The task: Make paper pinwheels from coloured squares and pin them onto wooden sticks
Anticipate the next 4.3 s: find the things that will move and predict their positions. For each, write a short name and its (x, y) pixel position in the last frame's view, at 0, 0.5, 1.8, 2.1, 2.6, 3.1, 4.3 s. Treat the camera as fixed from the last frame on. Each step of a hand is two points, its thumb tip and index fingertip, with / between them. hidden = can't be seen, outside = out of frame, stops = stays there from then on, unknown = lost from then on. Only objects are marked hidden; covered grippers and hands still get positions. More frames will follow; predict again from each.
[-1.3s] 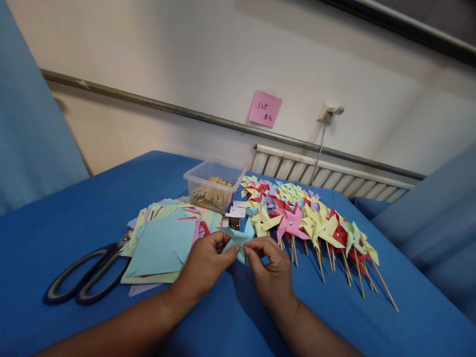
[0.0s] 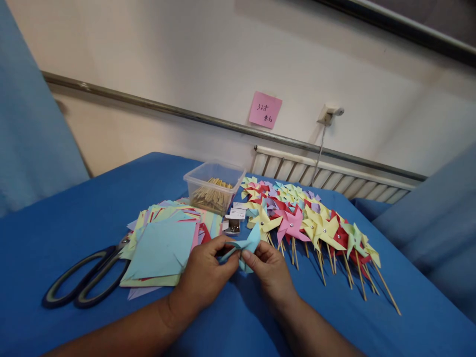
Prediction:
light blue paper pinwheel: (244, 246) (244, 249) (246, 249) (246, 248) (245, 248) (249, 238) (232, 243)
left hand: (240, 253)/(245, 250) (240, 254)/(244, 252) (242, 254)/(243, 252) (245, 248)/(240, 252) (244, 248)/(237, 253) (242, 241)/(235, 241) (240, 243)/(237, 252)
right hand: (243, 252)/(240, 245) (245, 254)/(242, 248) (246, 253)/(244, 251) (247, 248)/(245, 238) (244, 249)/(243, 240) (257, 247)/(254, 250) (252, 264)/(235, 251)

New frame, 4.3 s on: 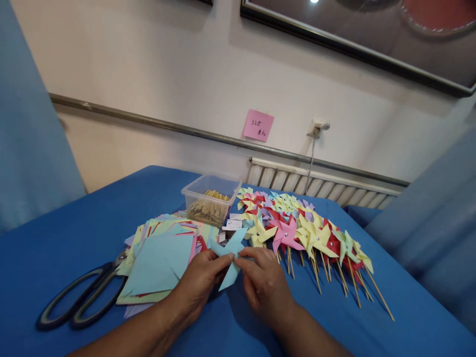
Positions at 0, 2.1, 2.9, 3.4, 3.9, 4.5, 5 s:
light blue paper pinwheel: (231, 254) (247, 286) (242, 269) (240, 257) (239, 259) (240, 261) (244, 264)
wooden stick: hidden hidden (254, 267) (252, 284) (252, 283) (257, 278) (255, 275)
left hand: (238, 254)/(235, 263) (238, 296)/(239, 300) (244, 270)/(243, 275) (242, 257)/(239, 264) (244, 255)/(238, 264) (245, 259)/(238, 272) (248, 264)/(240, 274)
right hand: (250, 275)/(233, 262) (204, 195)/(209, 192) (250, 267)/(243, 270) (249, 275)/(241, 284) (249, 267)/(243, 284) (255, 268)/(252, 280) (250, 271)/(253, 283)

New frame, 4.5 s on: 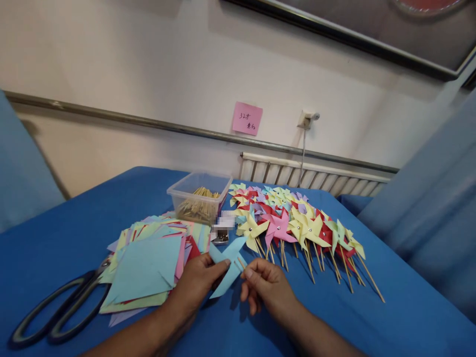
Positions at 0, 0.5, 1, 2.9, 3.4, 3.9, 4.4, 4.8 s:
light blue paper pinwheel: (230, 261) (234, 263) (237, 270) (234, 266) stops
wooden stick: (247, 277) (245, 274) (257, 272) (247, 284) stops
left hand: (234, 259)/(228, 272) (237, 263)/(230, 274) (244, 270)/(235, 278) (239, 266)/(227, 278) stops
right hand: (244, 267)/(242, 279) (239, 271)/(244, 281) (238, 274)/(248, 281) (239, 274)/(242, 292) (239, 277)/(245, 290) (237, 279)/(246, 290) (238, 278)/(247, 290) (243, 272)/(244, 293)

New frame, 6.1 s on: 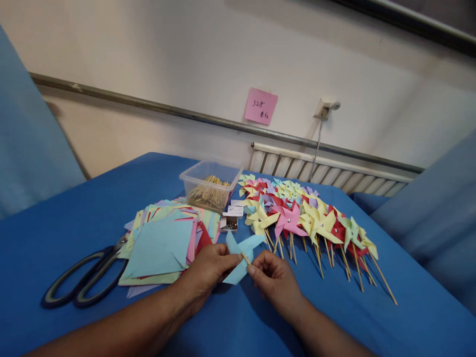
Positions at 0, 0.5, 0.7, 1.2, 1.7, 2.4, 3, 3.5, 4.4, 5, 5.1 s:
wooden stick: (254, 271) (254, 271) (254, 271) (255, 272) (255, 273) (258, 280) stops

